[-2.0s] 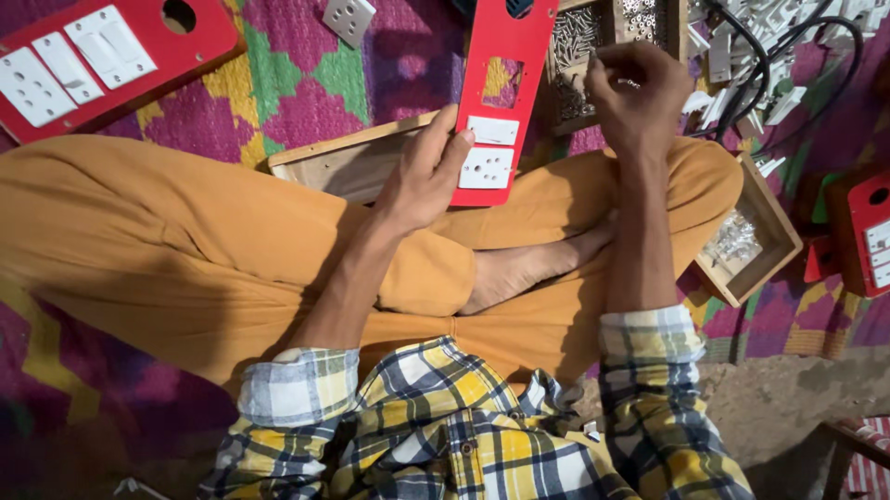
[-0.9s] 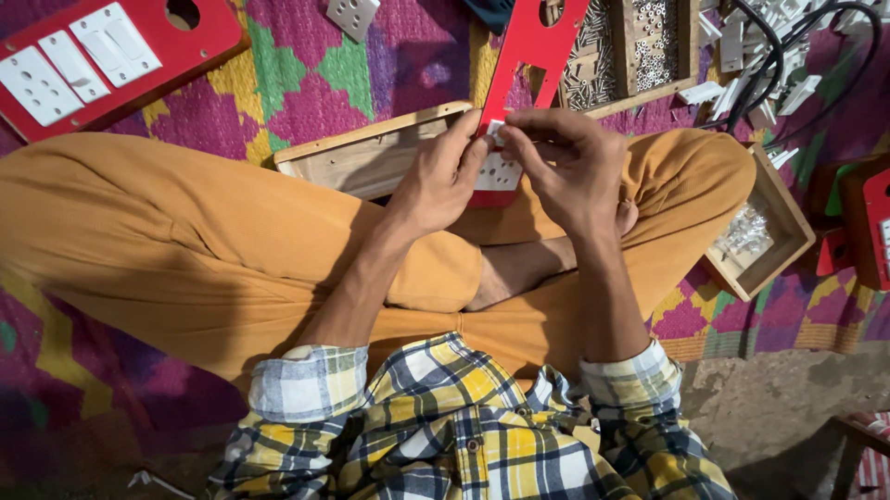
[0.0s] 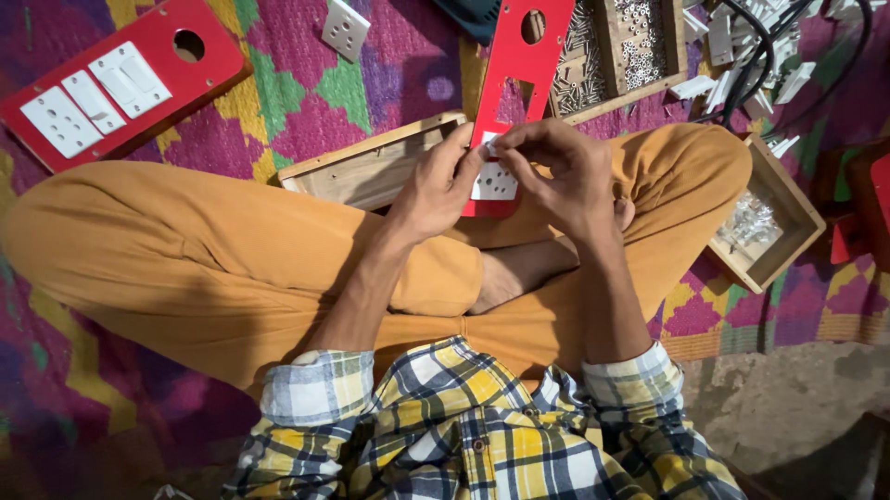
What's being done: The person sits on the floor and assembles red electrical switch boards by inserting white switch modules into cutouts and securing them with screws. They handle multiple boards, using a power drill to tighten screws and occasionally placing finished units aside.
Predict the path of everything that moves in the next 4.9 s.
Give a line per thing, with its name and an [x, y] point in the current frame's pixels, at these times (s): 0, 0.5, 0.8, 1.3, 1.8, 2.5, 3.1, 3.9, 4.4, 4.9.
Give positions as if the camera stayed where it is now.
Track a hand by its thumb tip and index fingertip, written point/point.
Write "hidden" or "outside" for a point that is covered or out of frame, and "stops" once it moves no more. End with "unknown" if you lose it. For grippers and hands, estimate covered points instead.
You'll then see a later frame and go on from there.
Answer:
red switch board panel: [516, 100] [523, 106] [495, 93] [472, 60] [445, 109] [408, 106] [388, 88] [483, 85] [518, 84] [536, 113]
white switch module: hidden hidden hidden hidden hidden hidden hidden [742, 10] [569, 106] [514, 148]
left hand: [479, 150]/[483, 125] [486, 157]/[490, 135] [467, 143]/[478, 123] [433, 115]/[443, 92] [440, 150]/[456, 153] [409, 125]/[455, 119] [414, 129]/[453, 119] [493, 128]/[483, 93] [500, 137]/[479, 78] [508, 153]/[501, 117]
right hand: [505, 153]/[509, 136] [506, 143]/[528, 127] [647, 32]/[640, 19] [646, 20]/[648, 20] [484, 158]/[510, 134] [451, 183]/[457, 162] [451, 178]/[452, 155] [736, 33]/[755, 11] [602, 105]/[591, 92] [536, 106]/[509, 81]

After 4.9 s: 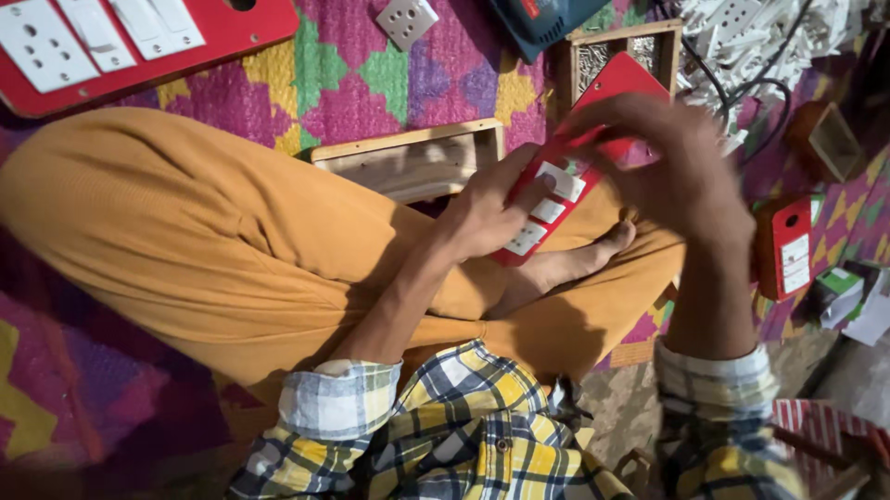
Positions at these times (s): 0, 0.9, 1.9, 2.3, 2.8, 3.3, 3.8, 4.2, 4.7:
red switch board panel: [577, 150] [559, 158] [550, 150] [543, 154] [538, 151] [522, 155] [505, 160] [500, 155] [505, 144]
white switch module: [560, 181] [551, 173] [539, 169] [541, 172] [534, 163] [520, 170] [503, 163] [497, 161] [505, 143]
left hand: [545, 183]/[538, 146] [533, 174]/[540, 159] [520, 173]/[520, 153] [505, 187]/[509, 174] [500, 189]/[512, 155] [491, 189]/[503, 149] [488, 172]/[487, 155] [484, 163]/[484, 147] [487, 152]/[484, 146]
right hand: [601, 147]/[587, 120] [596, 122]/[605, 113] [549, 178]/[573, 152] [559, 176]/[574, 144] [556, 164]/[571, 118] [542, 168]/[559, 125] [510, 178]/[514, 157] [502, 178]/[507, 160] [532, 174]/[533, 163]

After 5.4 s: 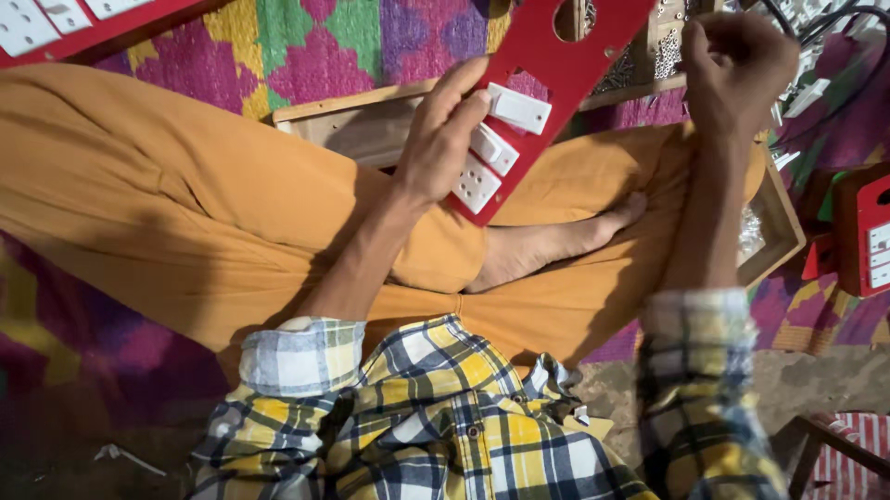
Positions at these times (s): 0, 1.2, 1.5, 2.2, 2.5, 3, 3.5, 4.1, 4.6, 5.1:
red switch board panel: [535, 86] [496, 114] [478, 97] [464, 105] [469, 83] [536, 78] [534, 56] [548, 76] [542, 97] [543, 97]
white switch module: [517, 108] [494, 136] [483, 126] [477, 138] [484, 131] [531, 117] [534, 85] [539, 109] [537, 127] [534, 125]
white switch module: hidden hidden hidden hidden hidden hidden hidden [559, 88] [548, 101] [575, 108]
left hand: [486, 89]/[505, 51] [478, 110]/[531, 100] [475, 86]/[532, 88] [454, 89]/[523, 89] [481, 81]/[525, 87] [526, 95]/[533, 79] [534, 75]/[529, 56] [534, 102]/[535, 53] [524, 108]/[539, 92] [514, 111]/[536, 94]
right hand: [690, 40]/[684, 34] [517, 140]/[520, 122] [490, 157]/[514, 128] [477, 165]/[490, 146] [509, 156]/[519, 139] unknown

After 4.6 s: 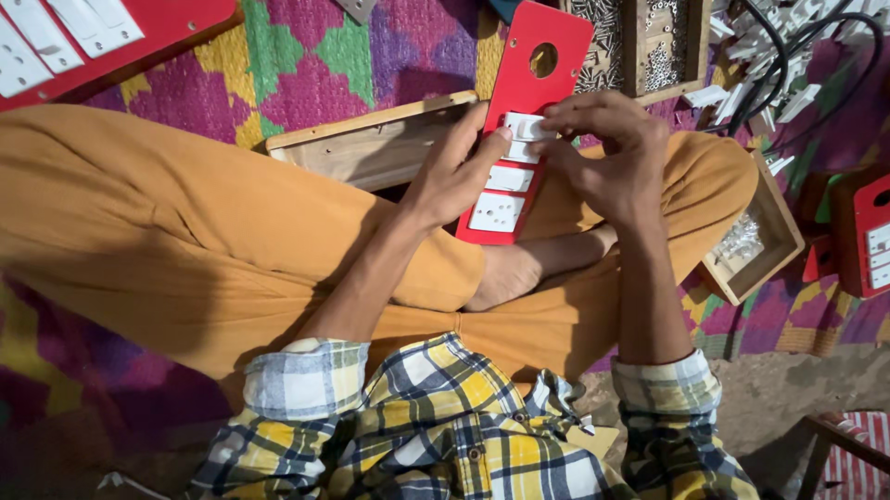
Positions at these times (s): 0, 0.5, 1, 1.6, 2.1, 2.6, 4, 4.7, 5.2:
red switch board panel: [523, 122] [524, 121] [527, 112] [531, 112] [528, 117] [524, 109] [500, 120] [482, 150] [466, 151]
white switch module: [520, 151] [517, 149] [521, 145] [526, 142] [515, 145] hidden [489, 144] [475, 176] [462, 175]
white switch module: [528, 128] [555, 134] [528, 121] [531, 117] [521, 113] [518, 111] [498, 111] [488, 148] [473, 147]
left hand: [506, 134]/[520, 117] [497, 137]/[517, 118] [510, 125]/[522, 103] [506, 123]/[520, 110] [503, 126]/[525, 103] [496, 130]/[517, 108] [469, 85]/[489, 49] [492, 118]/[531, 106] [472, 124]/[497, 110]
right hand: [541, 141]/[547, 114] [554, 143]/[565, 115] [547, 122]/[566, 132] [612, 67]/[619, 66] [535, 122]/[548, 104] [512, 123]/[528, 121] [681, 26]/[688, 26] [521, 142]/[536, 131] [509, 140]/[512, 124]

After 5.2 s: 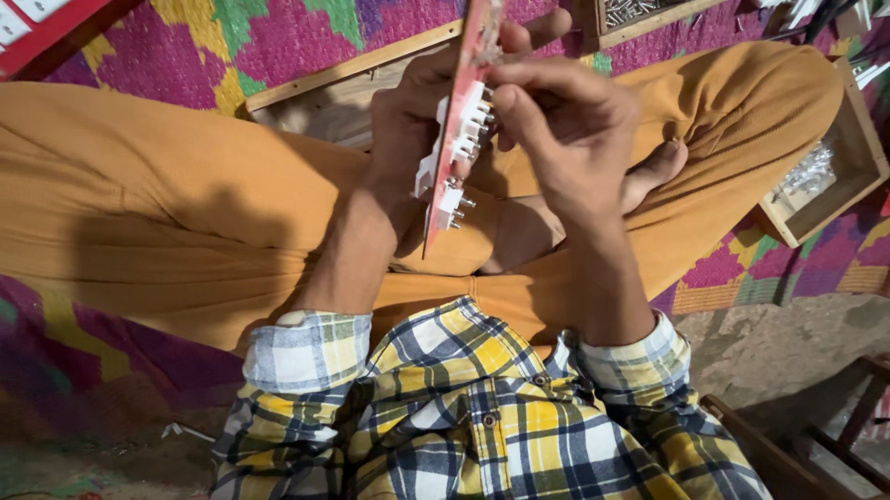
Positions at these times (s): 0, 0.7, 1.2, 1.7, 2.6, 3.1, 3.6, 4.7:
red switch board panel: [462, 111] [436, 100] [430, 88] [500, 56] [510, 37] [480, 54] [466, 97] [477, 109]
white switch module: [460, 139] [439, 135] [441, 128] [503, 83] [489, 80] [477, 83] [461, 100] [469, 107]
white switch module: [470, 106] [445, 101] [445, 95] [501, 46] [510, 45] [479, 48] [474, 63] [491, 75]
left hand: [465, 79]/[496, 58] [432, 50]/[497, 26] [445, 51]/[502, 36] [498, 50]/[476, 6] [522, 66]/[502, 17] [501, 64]/[477, 24] [453, 43]/[499, 60] [471, 59]/[523, 50]
right hand: [505, 95]/[507, 75] [466, 121]/[476, 81] [475, 114]/[489, 80] outside [552, 56]/[559, 40] outside outside [529, 61]/[535, 58]

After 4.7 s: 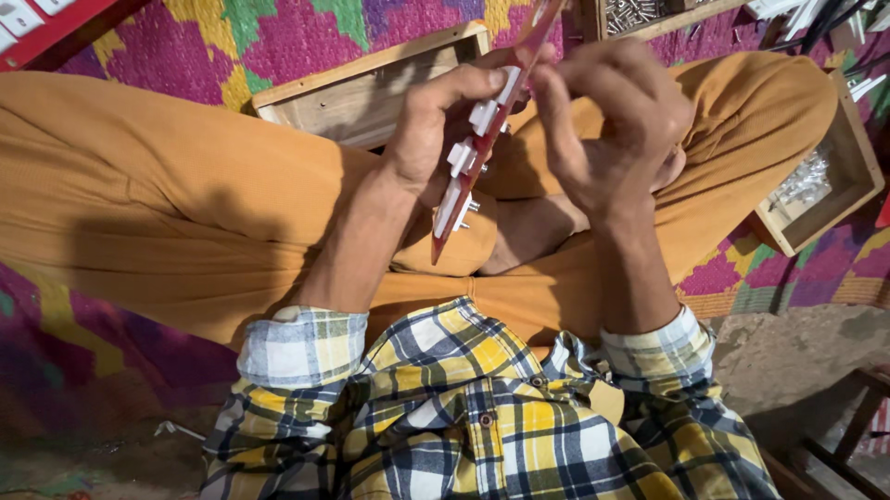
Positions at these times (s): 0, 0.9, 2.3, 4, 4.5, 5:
red switch board panel: [491, 118] [494, 108] [500, 48] [491, 98] [503, 109] [498, 113]
white switch module: [484, 117] [490, 106] [502, 55] [494, 87] [509, 93] [506, 95]
white switch module: [506, 86] [509, 76] [503, 20] [502, 52] [522, 63] [516, 65]
left hand: [488, 70]/[538, 64] [489, 70]/[511, 92] [515, 73]/outside [480, 84]/[515, 33] [495, 83]/[533, 72] [491, 85]/[539, 53]
right hand: [544, 74]/[551, 71] [563, 78]/[570, 85] [650, 13]/[663, 3] outside [542, 98]/[544, 91] [531, 109]/[532, 94]

